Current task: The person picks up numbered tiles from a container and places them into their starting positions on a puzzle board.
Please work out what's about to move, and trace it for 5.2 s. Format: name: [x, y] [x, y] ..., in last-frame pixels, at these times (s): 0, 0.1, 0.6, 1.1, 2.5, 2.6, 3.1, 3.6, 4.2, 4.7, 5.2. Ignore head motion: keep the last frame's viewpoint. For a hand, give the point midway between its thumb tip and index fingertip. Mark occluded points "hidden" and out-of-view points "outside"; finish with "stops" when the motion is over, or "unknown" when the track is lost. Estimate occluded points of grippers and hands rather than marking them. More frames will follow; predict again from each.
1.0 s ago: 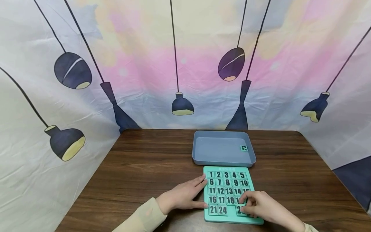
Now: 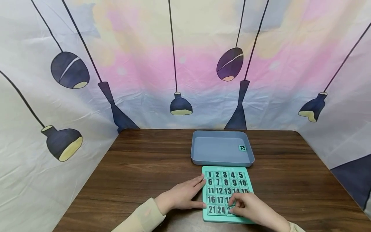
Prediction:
teal number 23 tile: [242, 148] [242, 148] [242, 148] [242, 148] hidden hidden [238, 151] [237, 152] [235, 147] [238, 151] [247, 162]
right hand: [224, 211] [225, 211] [234, 178] [240, 140] [239, 151] [239, 151] [234, 153] [233, 152] [230, 146] [233, 149] [242, 160]

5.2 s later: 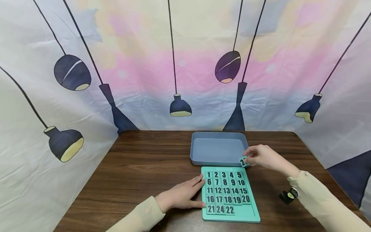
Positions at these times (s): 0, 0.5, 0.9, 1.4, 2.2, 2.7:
teal number 23 tile: [245, 161] [244, 181] [245, 196] [246, 208] [240, 209] hidden
right hand: [240, 159] [241, 179] [241, 194] [243, 207] [235, 209] unknown

